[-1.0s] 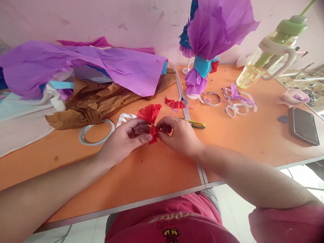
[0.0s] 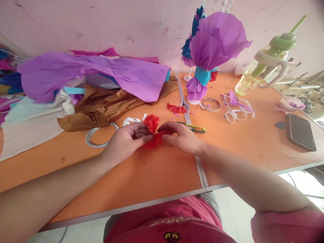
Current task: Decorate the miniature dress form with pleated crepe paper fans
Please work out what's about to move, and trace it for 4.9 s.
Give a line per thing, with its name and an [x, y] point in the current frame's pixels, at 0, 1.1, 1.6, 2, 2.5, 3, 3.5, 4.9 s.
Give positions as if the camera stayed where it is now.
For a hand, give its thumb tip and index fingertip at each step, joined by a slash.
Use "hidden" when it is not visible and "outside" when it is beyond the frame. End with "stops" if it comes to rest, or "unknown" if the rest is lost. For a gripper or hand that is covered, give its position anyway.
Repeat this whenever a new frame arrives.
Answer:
red pleated crepe paper fan: [154, 130] [161, 130] [155, 130] [154, 130] [154, 131] [157, 133] [154, 134] [213, 93]
right hand: [161, 137]/[158, 134] [160, 134]/[164, 135] [160, 131]/[162, 130] [159, 133]/[161, 135] [154, 134]/[158, 132] [161, 135]/[160, 133] [160, 137]/[161, 136] [219, 92]/[215, 94]

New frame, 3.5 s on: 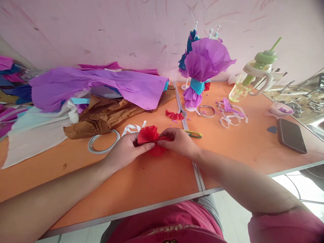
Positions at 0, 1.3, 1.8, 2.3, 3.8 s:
red pleated crepe paper fan: [153, 140] [205, 102] [211, 98] [213, 100] [209, 97]
miniature dress form with purple paper dress: [200, 76] [206, 72] [213, 78] [221, 85] [217, 83]
left hand: [155, 143]/[152, 142] [207, 85]/[203, 82] unknown
right hand: [158, 142]/[159, 141] [210, 101]/[207, 102] [216, 99]/[214, 99] [218, 100]/[216, 100] [217, 97]/[226, 92]

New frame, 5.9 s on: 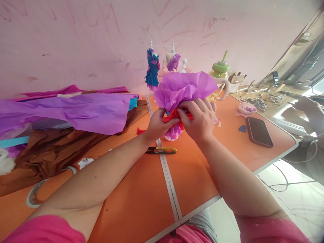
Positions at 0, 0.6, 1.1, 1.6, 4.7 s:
red pleated crepe paper fan: [176, 117] [170, 111] [172, 110] [171, 110] hidden
miniature dress form with purple paper dress: [178, 103] [171, 99] [172, 98] [172, 98] hidden
left hand: [179, 119]/[172, 115] [170, 111]/[170, 108] [170, 111]/[168, 105] [168, 109]/[167, 105] unknown
right hand: [180, 108]/[180, 109] [172, 114]/[177, 105] [174, 113]/[182, 98] [174, 113]/[177, 102] [187, 121]/[182, 119]

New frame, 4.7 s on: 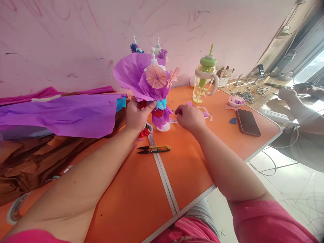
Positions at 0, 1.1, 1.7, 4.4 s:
red pleated crepe paper fan: hidden [146, 107] [147, 107] [137, 106]
miniature dress form with purple paper dress: hidden [156, 94] [157, 94] [144, 95]
right hand: [178, 117]/[173, 115] [162, 113]/[166, 114] [161, 112]/[171, 102] [102, 185]/[101, 172]

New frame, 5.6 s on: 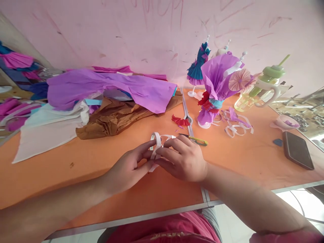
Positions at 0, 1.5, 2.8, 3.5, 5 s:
white double-sided tape roll: [155, 147] [156, 149] [144, 152] [146, 148] [145, 140]
yellow and black thread snips: [195, 140] [195, 140] [189, 139] [180, 139] [175, 151]
left hand: [156, 158]/[159, 142] [156, 159]/[159, 140] [149, 148]/[149, 150] [147, 147]/[149, 147] [148, 157]/[143, 126]
right hand: [159, 160]/[158, 152] [164, 155]/[160, 152] [188, 134]/[191, 134] [177, 141]/[175, 135] [168, 157]/[173, 152]

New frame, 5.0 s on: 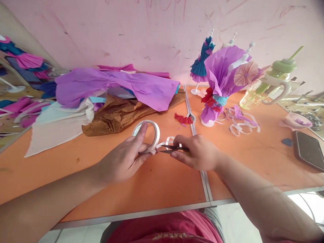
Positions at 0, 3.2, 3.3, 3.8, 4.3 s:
white double-sided tape roll: [146, 137] [141, 136] [141, 137] [134, 140] [135, 139]
yellow and black thread snips: [177, 148] [168, 151] [170, 146] [176, 142] [166, 157]
curled white tape backing strip: [170, 142] [170, 142] [170, 142] [157, 153] [154, 161]
left hand: [149, 154]/[144, 123] [149, 151]/[144, 123] [150, 151]/[146, 123] [150, 149]/[151, 133] [148, 152]/[153, 152]
right hand: [169, 155]/[175, 149] [162, 156]/[164, 156] [167, 146]/[169, 151] [170, 146]/[176, 144] [161, 162]/[167, 156]

